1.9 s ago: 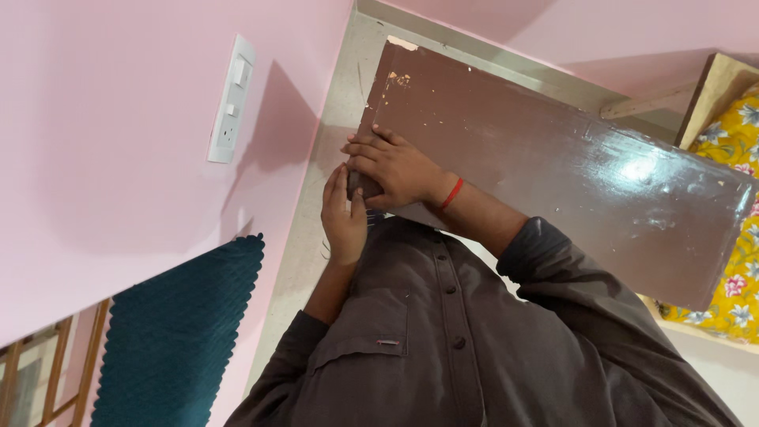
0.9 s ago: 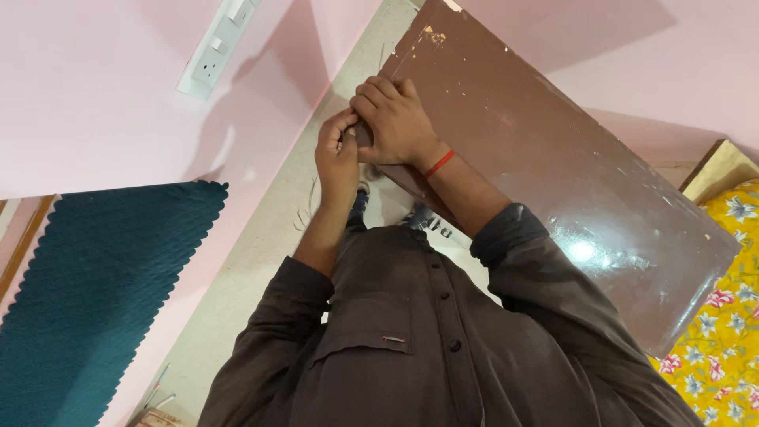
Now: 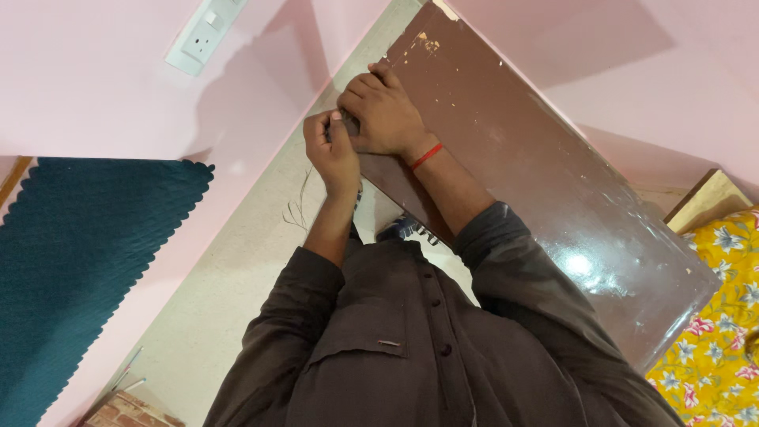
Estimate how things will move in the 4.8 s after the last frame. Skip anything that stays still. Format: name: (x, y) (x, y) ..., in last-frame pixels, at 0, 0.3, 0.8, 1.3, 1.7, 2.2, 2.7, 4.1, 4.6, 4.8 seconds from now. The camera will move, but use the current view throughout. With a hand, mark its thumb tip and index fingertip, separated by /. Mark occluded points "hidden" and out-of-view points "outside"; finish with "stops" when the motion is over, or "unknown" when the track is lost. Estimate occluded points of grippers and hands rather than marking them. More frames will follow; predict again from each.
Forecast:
brown metal cabinet: (524, 190) (535, 198) (563, 190) (576, 188) (580, 203) (564, 229) (566, 238) (580, 241) (584, 234) (592, 226)
left hand: (336, 116)/(340, 117) (350, 112)/(351, 118) (389, 82)/(387, 94) (406, 69)/(399, 79) (414, 79)/(402, 73) (434, 127)/(439, 108) (521, 265)/(538, 250) (625, 410)/(616, 392) (635, 396)/(627, 379) (649, 384)/(640, 366)
right hand: (343, 128)/(347, 112) (356, 124)/(362, 108) (392, 91)/(401, 81) (408, 78)/(412, 65) (419, 85)/(430, 57) (479, 223)/(501, 203) (587, 343)/(609, 348) (602, 383)/(605, 375) (610, 371)/(620, 362) (621, 359)/(629, 350)

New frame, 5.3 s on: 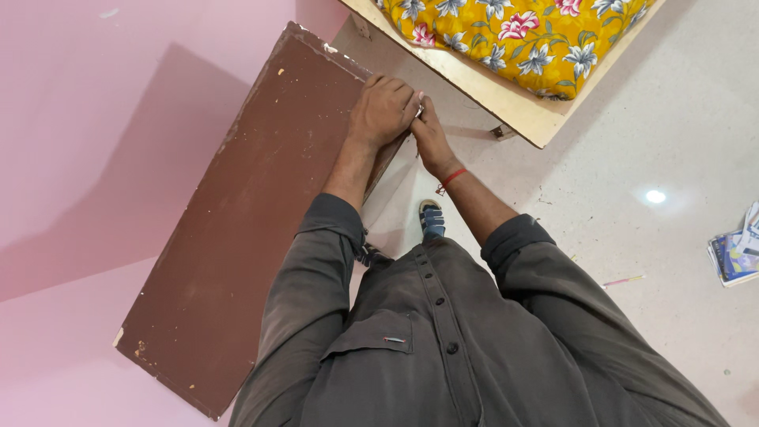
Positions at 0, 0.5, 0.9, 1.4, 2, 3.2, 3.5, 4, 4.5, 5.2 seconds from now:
brown metal cabinet: (263, 223) (253, 225) (256, 226) (231, 245) (204, 291) (218, 270) (210, 279) (214, 280) (209, 268) (217, 264)
left hand: (419, 94)/(408, 101) (404, 97)/(396, 79) (367, 187)/(354, 157) (292, 297)/(283, 287) (236, 387)/(206, 403) (224, 390)/(220, 387) (220, 393)/(218, 387) (219, 393)/(217, 386) (209, 390)/(207, 383) (210, 382)/(206, 375)
right hand: (409, 115)/(406, 102) (398, 103)/(394, 85) (396, 100)/(398, 80) (310, 270)/(291, 264) (239, 384)/(204, 399) (222, 402)/(206, 401) (220, 404)/(204, 403) (220, 405)/(205, 400) (212, 399)/(196, 394) (209, 396)/(194, 390)

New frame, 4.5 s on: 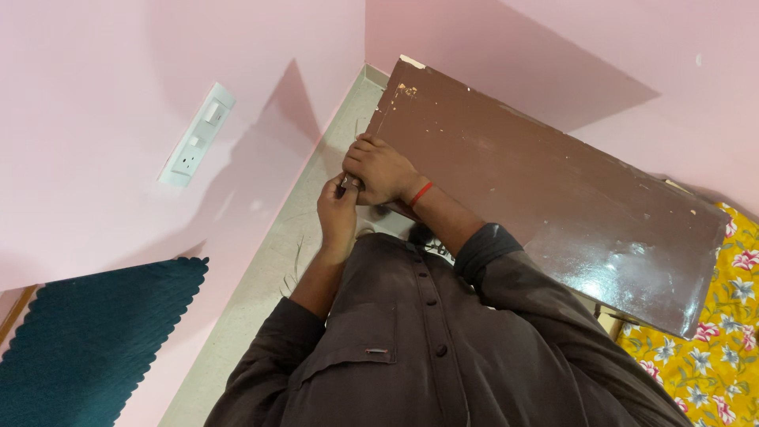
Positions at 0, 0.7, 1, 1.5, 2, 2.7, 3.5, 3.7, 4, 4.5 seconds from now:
brown metal cabinet: (531, 199) (531, 203) (530, 201) (535, 197) (540, 208) (542, 229) (549, 232) (548, 229) stops
left hand: (353, 182)/(350, 173) (352, 175)/(351, 166) (351, 175)/(351, 167) (358, 180)/(351, 166) (361, 185)/(339, 165) (466, 269)/(478, 245) (474, 265)/(481, 240) (476, 258)/(480, 234) stops
right hand: (352, 192)/(353, 172) (350, 185)/(354, 167) (351, 184)/(354, 167) (370, 200)/(376, 158) (472, 263)/(495, 232) (522, 310)/(547, 294) (526, 311)/(547, 292) (524, 309)/(544, 289) (517, 306)/(539, 285) (604, 324)/(643, 332)

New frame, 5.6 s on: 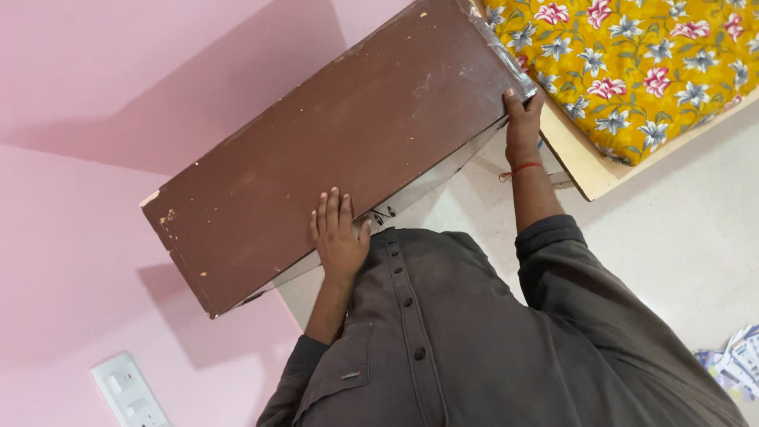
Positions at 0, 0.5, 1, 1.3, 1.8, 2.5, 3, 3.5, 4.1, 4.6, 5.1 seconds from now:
brown metal cabinet: (338, 154) (339, 153) (361, 128) (372, 114) (351, 105) (311, 111) (298, 141) (286, 138) (258, 161) (260, 160) (265, 142)
left hand: (369, 221)/(346, 196) (463, 163)/(457, 123) (535, 80)/(508, 73) (534, 75)/(503, 74) (518, 58)/(486, 64) (467, 10)/(443, 22) (465, 29)/(448, 11) (422, 114)/(409, 97) (257, 257)/(244, 255) (235, 290)/(212, 313) (221, 287)/(223, 290)
right hand: (510, 92)/(522, 80) (504, 96)/(520, 84) (492, 113)/(506, 92) (498, 101)/(506, 82) (483, 90)/(491, 74) (443, 50)/(448, 37) (451, 54)/(447, 52) (456, 39)/(463, 25) (301, 232)/(284, 226) (234, 295)/(196, 308) (233, 298)/(206, 293)

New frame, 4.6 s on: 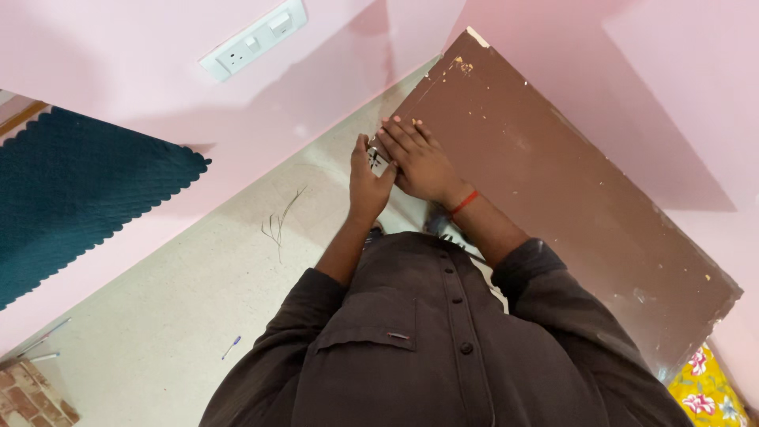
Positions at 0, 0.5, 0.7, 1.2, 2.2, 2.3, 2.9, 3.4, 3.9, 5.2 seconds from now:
brown metal cabinet: (551, 211) (559, 202) (558, 210) (567, 183) (573, 195) (575, 195) (595, 170) (602, 193) (571, 208) (575, 210)
left hand: (394, 163)/(365, 136) (390, 141)/(377, 131) (389, 140)/(382, 128) (405, 130)/(399, 120) (396, 122)/(395, 115) (400, 115)/(398, 109) (442, 80)/(438, 78) (427, 98)/(421, 95) (397, 117)/(392, 113) (392, 126)/(394, 107)
right hand: (393, 168)/(382, 131) (391, 168)/(389, 131) (386, 166)/(392, 129) (397, 154)/(404, 119) (398, 149)/(412, 118) (401, 142)/(417, 111) (434, 103)/(447, 70) (424, 103)/(437, 71) (391, 141)/(404, 105) (376, 143)/(392, 85)

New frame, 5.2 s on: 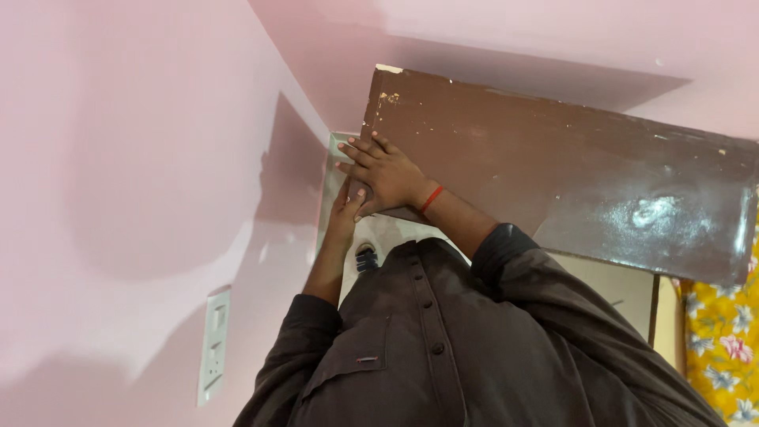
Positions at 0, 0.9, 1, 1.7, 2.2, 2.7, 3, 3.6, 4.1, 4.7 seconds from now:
brown metal cabinet: (557, 176) (574, 123) (567, 130) (577, 124) (569, 129) (615, 136) (606, 135) (582, 101) (596, 86) (626, 89)
left hand: (362, 190)/(355, 170) (394, 86)/(397, 56) (401, 87)/(402, 59) (577, 162)/(579, 125) (716, 246)/(731, 233) outside/(735, 209) outside/(735, 209) outside/(737, 158) outside/(744, 136) outside
right hand: (356, 218)/(341, 164) (630, 178)/(606, 166) (663, 206)/(642, 196) (707, 258)/(717, 258) (711, 261)/(714, 255) (711, 263)/(700, 254) (709, 263)/(695, 254) (721, 216)/(706, 212) (735, 193)/(717, 189) (736, 188)/(726, 181)

